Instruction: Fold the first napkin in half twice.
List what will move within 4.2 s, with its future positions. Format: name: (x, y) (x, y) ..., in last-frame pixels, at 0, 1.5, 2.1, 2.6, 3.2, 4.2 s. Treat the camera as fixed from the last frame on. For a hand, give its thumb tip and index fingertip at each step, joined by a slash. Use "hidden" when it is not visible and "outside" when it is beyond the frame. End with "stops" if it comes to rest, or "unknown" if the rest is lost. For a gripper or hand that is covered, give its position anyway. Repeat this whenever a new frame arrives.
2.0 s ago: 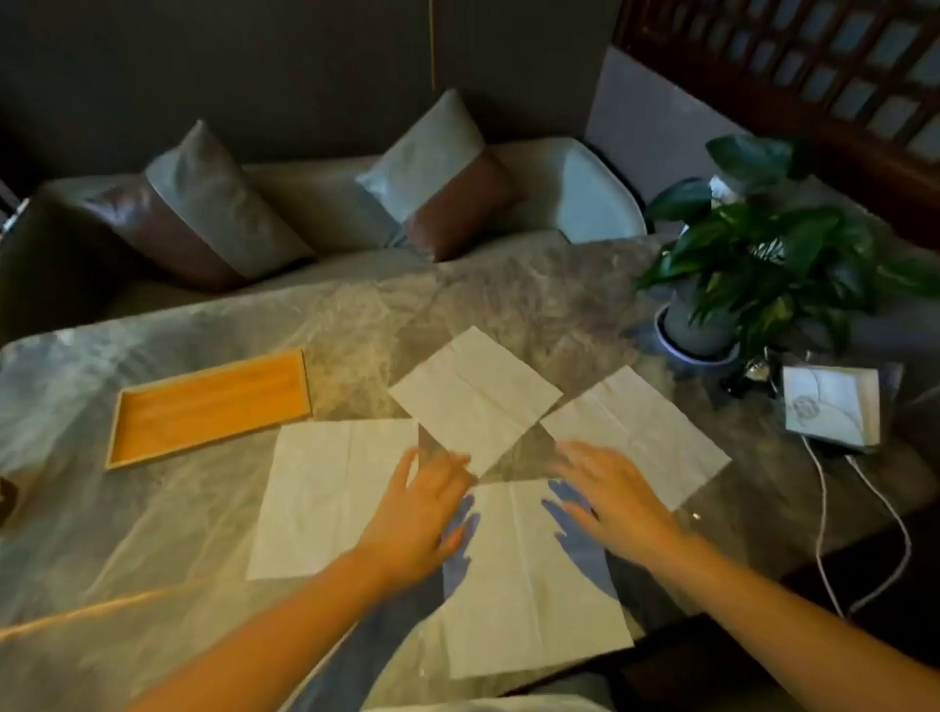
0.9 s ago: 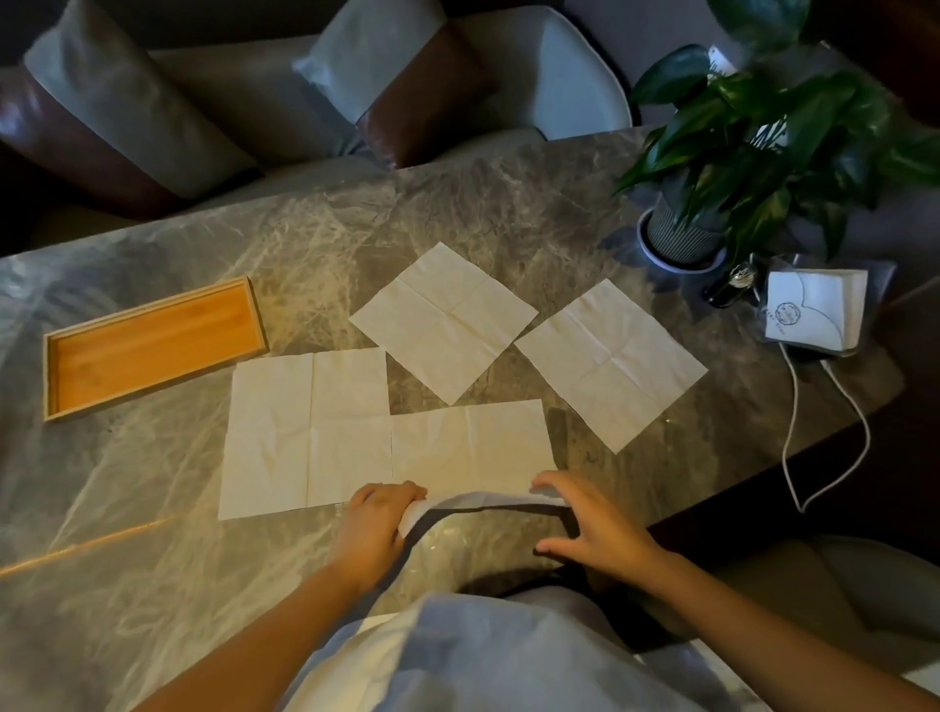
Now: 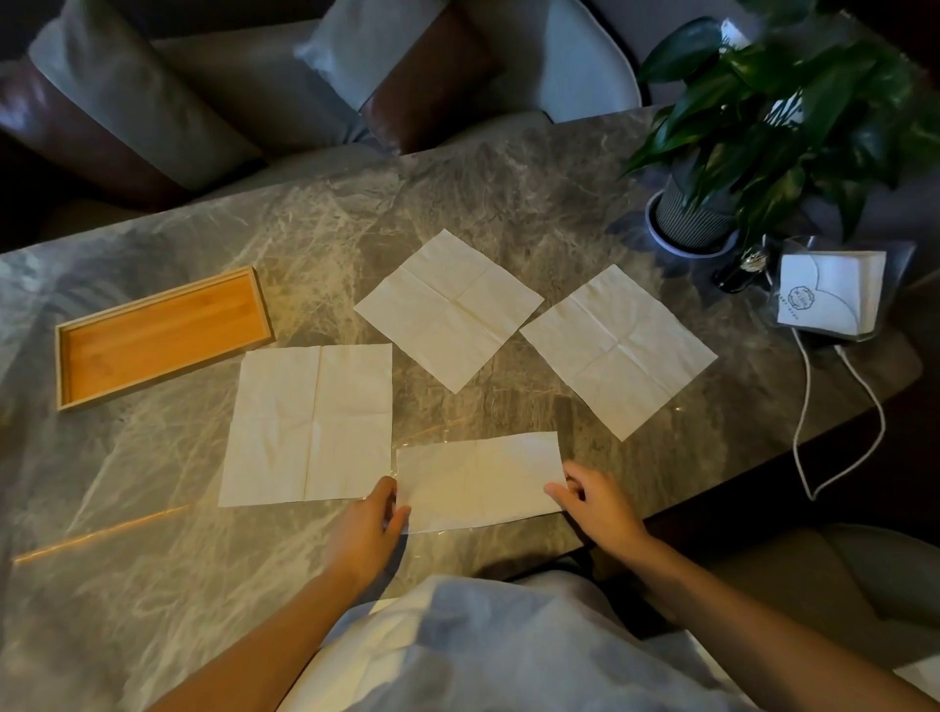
white paper napkin: (479, 482) (477, 483) (482, 463) (477, 462) (466, 466) (458, 459)
left hand: (403, 502)/(399, 502) (449, 538)/(449, 484) (456, 496)/(457, 451) (435, 506)/(457, 461) (430, 490)/(436, 491) (411, 488)/(417, 488)
right hand: (545, 486)/(563, 496) (517, 512)/(505, 466) (497, 514)/(496, 501) (507, 500)/(503, 496) (510, 537)/(499, 478) (491, 485)/(501, 496)

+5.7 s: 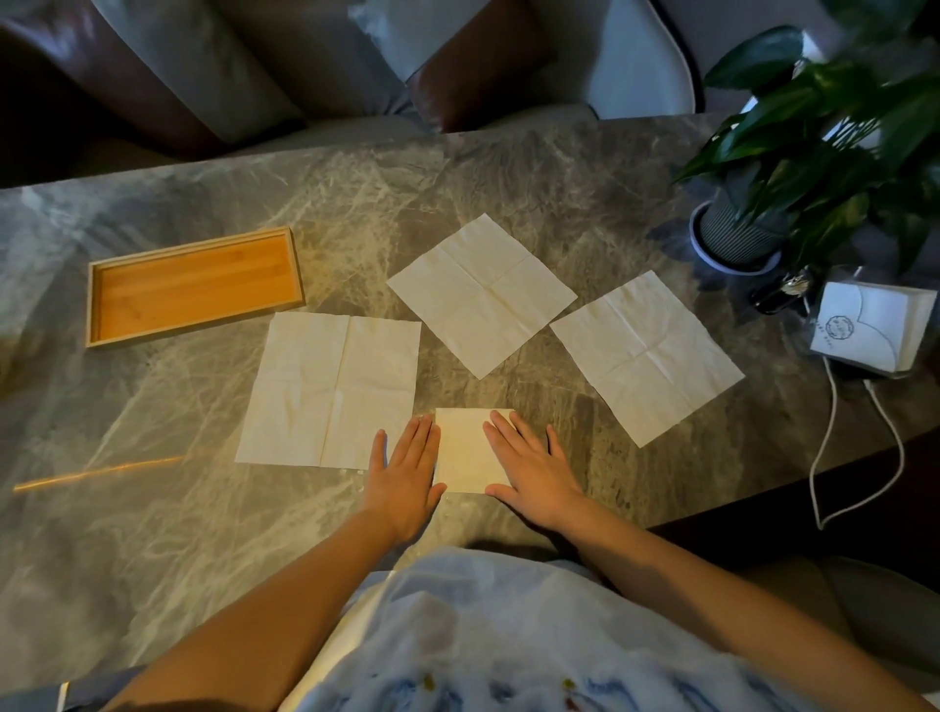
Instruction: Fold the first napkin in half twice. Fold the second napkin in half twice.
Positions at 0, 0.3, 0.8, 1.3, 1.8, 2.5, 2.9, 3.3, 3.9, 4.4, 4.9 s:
white paper napkin: (473, 451) (500, 459) (528, 471) (517, 457) stops
white paper napkin: (333, 389) (333, 389) (334, 391) (349, 399) (346, 420) (360, 413) (345, 423) (356, 433) stops
left hand: (445, 477)/(431, 423) (445, 501)/(433, 439) (322, 501)/(308, 454) (327, 489)/(305, 429) (335, 506)/(298, 459) (296, 466)/(305, 441) (288, 470)/(294, 467) (289, 478)/(280, 467) (288, 476)/(280, 453) (298, 466)/(293, 447) (307, 487)/(314, 482)
right hand: (486, 482)/(489, 419) (516, 492)/(515, 426) (551, 503)/(539, 433) (478, 441)/(468, 399) (433, 424)/(423, 423) (432, 440)/(429, 425) (429, 430)/(419, 427) (432, 426)/(446, 446) (430, 441)/(431, 416) (412, 441)/(410, 421) (396, 475)/(402, 465)

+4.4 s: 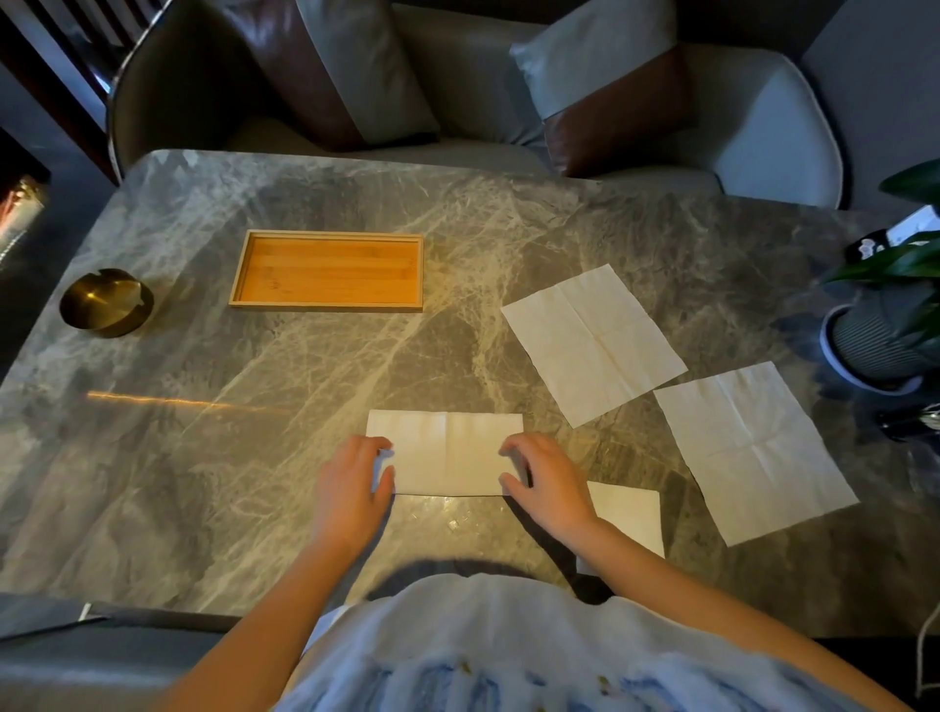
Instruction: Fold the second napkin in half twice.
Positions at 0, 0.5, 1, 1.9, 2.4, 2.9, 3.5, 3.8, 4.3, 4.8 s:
white paper napkin: (445, 452) (446, 455) (481, 439) (484, 456) (475, 457) (470, 468) stops
left hand: (388, 467)/(388, 447) (388, 488)/(395, 485) (438, 495)/(431, 468) (448, 508)/(464, 457) (430, 482)/(441, 482) (432, 486)/(425, 497) (428, 482)/(428, 483) (425, 479)/(421, 465) (456, 496)/(458, 445) (446, 498)/(435, 444)
right hand: (499, 473)/(501, 453) (475, 502)/(482, 494) (452, 491)/(451, 512) (513, 482)/(509, 481) (517, 513)/(500, 490) (505, 494)/(511, 497) (508, 491)/(516, 497) (509, 487)/(520, 458) (475, 499)/(476, 443) (489, 503)/(489, 445)

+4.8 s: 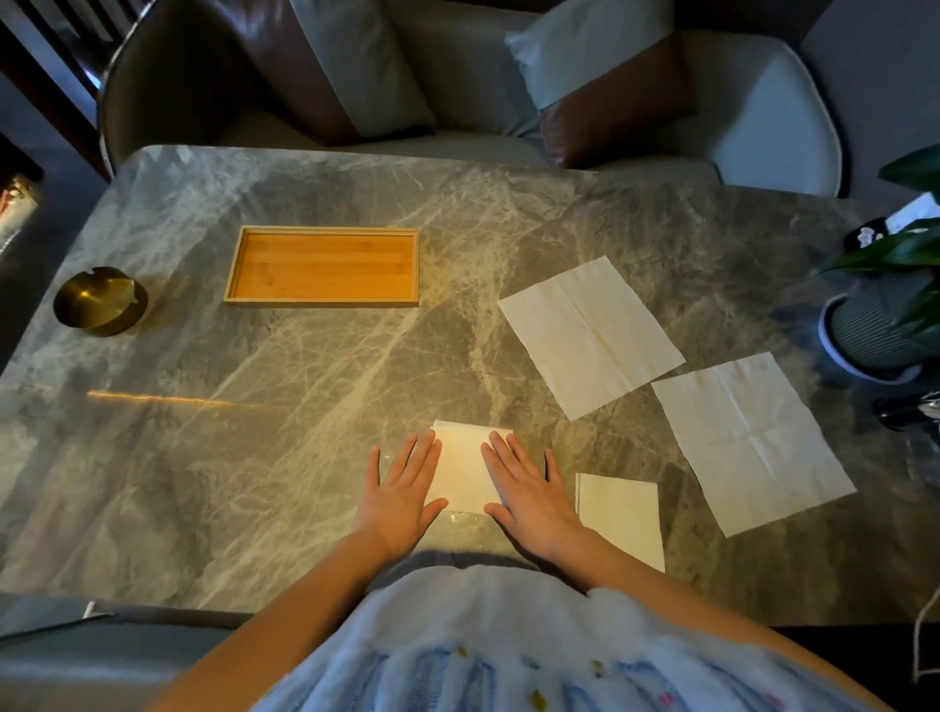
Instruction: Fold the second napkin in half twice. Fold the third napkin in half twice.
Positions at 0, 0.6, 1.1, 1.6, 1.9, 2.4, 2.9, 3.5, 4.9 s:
white paper napkin: (466, 467) (470, 466) (473, 467) (499, 473) (553, 492) (613, 520) (623, 524) stops
left hand: (444, 493)/(433, 439) (428, 479)/(421, 456) (447, 478)/(438, 466) (461, 469)/(477, 456) (512, 486)/(531, 478) (571, 513)/(573, 520) (581, 517)/(589, 504) (592, 521)/(585, 492) (588, 439)/(589, 386)
right hand: (487, 497)/(486, 440) (486, 501)/(482, 447) (489, 504)/(484, 448) (533, 479)/(538, 464) (594, 498)/(585, 493) (651, 526)/(650, 521) (656, 535)/(660, 527) (658, 534)/(665, 507) (663, 428)/(658, 396)

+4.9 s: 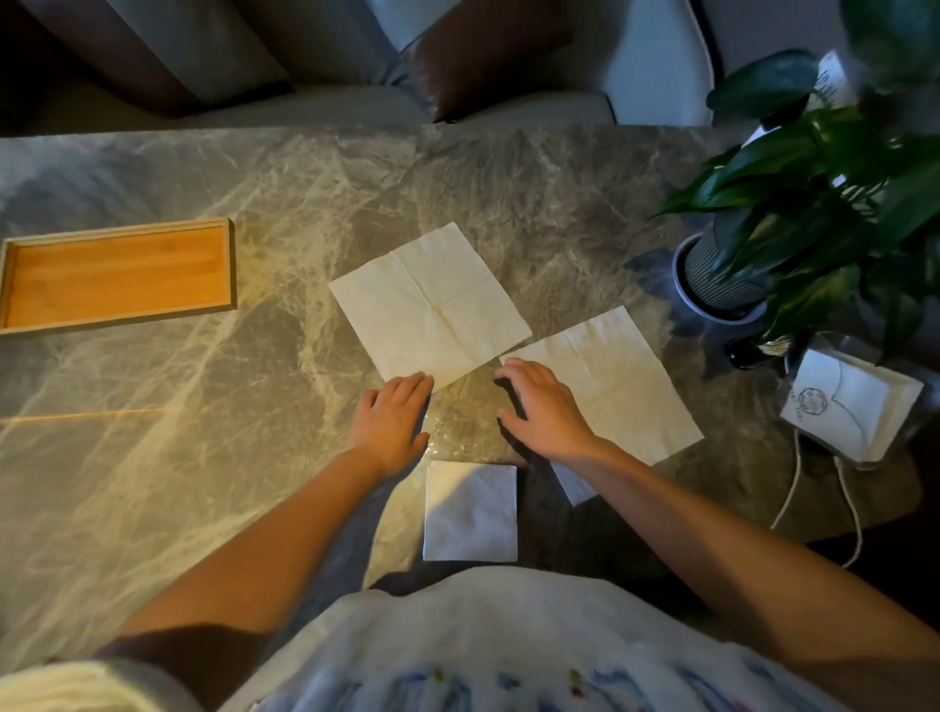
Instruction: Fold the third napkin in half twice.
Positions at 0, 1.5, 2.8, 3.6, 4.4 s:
white paper napkin: (429, 307) (271, 460) (270, 483) (261, 481) (255, 480)
left hand: (429, 429)/(427, 372) (197, 553)/(208, 529) (173, 534)/(162, 557) (245, 527)/(232, 479) (181, 514)/(152, 485)
right hand: (500, 408)/(497, 374) (338, 498)/(332, 498) (341, 485)/(357, 492) (273, 520)/(254, 472) (271, 532)/(284, 488)

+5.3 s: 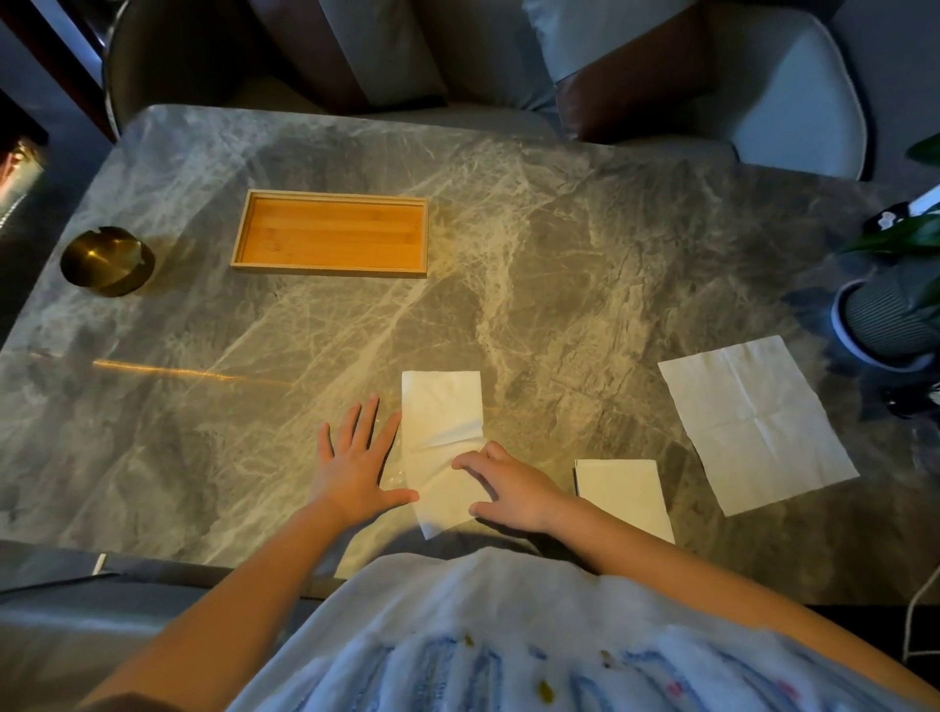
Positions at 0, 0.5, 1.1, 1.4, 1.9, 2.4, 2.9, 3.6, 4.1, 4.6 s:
left hand: (419, 490)/(392, 406) (401, 474)/(418, 444) (402, 486)/(421, 468) (408, 469)/(415, 467) (406, 462)/(409, 465) (394, 454)/(403, 445) (408, 455)/(404, 418) (429, 453)/(421, 401) (410, 456)/(413, 411) (412, 458)/(405, 413)
right hand: (471, 506)/(454, 464) (482, 496)/(471, 471) (476, 481)/(475, 475) (481, 493)/(474, 465) (474, 470)/(493, 481) (476, 465)/(497, 478) (482, 445)/(493, 440) (448, 457)/(445, 403) (460, 463)/(451, 405) (479, 464)/(470, 403)

